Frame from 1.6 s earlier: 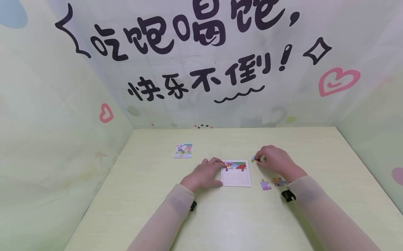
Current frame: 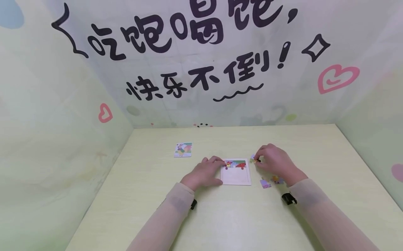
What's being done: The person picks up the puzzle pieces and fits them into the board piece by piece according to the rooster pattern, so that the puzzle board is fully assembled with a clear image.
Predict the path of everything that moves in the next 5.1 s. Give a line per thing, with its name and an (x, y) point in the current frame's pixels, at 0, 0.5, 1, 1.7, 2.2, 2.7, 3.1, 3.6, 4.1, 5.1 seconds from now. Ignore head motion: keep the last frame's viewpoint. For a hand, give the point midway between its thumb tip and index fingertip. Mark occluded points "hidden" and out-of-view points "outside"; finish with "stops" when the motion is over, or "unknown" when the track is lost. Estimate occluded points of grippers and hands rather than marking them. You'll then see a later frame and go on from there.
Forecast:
blue, green and yellow rooster chest puzzle piece: (254, 159) (250, 162) (242, 165) (235, 170) (230, 169) (228, 170) stops
right hand: (258, 164) (253, 166) (246, 170) (237, 173) (232, 173) (231, 173) (229, 173) (229, 173) (229, 174) (248, 168)

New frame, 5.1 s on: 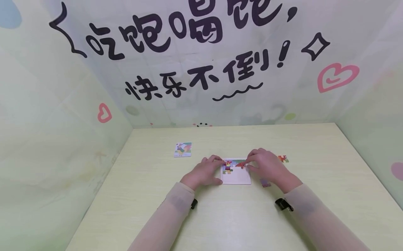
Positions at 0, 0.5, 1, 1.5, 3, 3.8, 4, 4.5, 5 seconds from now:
green rooster body puzzle piece: (268, 155) (268, 155) (268, 155) (268, 156) (267, 156) (262, 159) (259, 159) (255, 160) (248, 163)
right hand: (248, 167) (261, 162) (267, 161) (271, 160) (270, 159) (266, 162) (263, 162) (259, 164) (252, 168)

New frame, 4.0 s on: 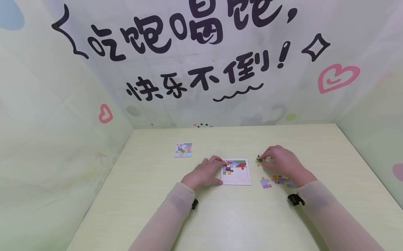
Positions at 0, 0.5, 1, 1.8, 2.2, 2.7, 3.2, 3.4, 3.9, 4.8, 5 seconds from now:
green rooster body puzzle piece: (259, 160) (255, 160) (248, 164) (240, 169) (236, 171) stops
right hand: (263, 163) (259, 165) (252, 169) (245, 173) (240, 174) (239, 174) (239, 174) (239, 174) (239, 175) (257, 168) (260, 165)

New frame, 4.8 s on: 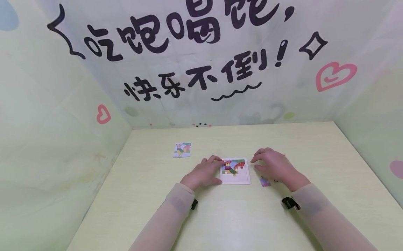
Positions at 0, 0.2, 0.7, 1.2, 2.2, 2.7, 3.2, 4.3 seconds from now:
red-orange rooster tail puzzle piece: hidden hidden hidden hidden (281, 158) (280, 157) (281, 158) (267, 163)
right hand: (256, 167) (259, 164) (265, 164) (272, 162) (286, 160) (286, 160) (286, 162) (273, 168)

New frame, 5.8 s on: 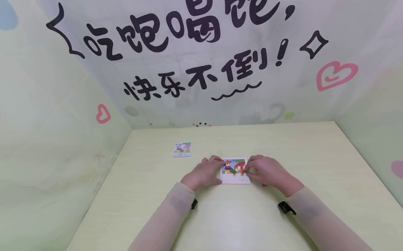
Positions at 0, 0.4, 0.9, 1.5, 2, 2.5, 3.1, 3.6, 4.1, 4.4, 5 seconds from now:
right hand: (249, 176) (247, 175) (246, 174) (246, 174) (245, 173) (244, 173) (245, 173) (249, 171) (260, 172) (264, 176) (268, 184)

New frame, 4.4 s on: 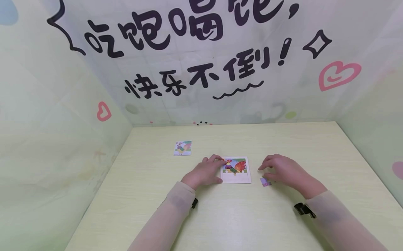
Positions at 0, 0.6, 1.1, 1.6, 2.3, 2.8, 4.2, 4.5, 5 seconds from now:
purple corner puzzle piece: (266, 182) (265, 182) (265, 181) (264, 180) (259, 177) (252, 176) (237, 177) (234, 176) (230, 176)
right hand: (265, 176) (269, 184) (268, 185) (268, 184) (263, 182) (257, 180) (240, 180) (237, 180) (233, 179)

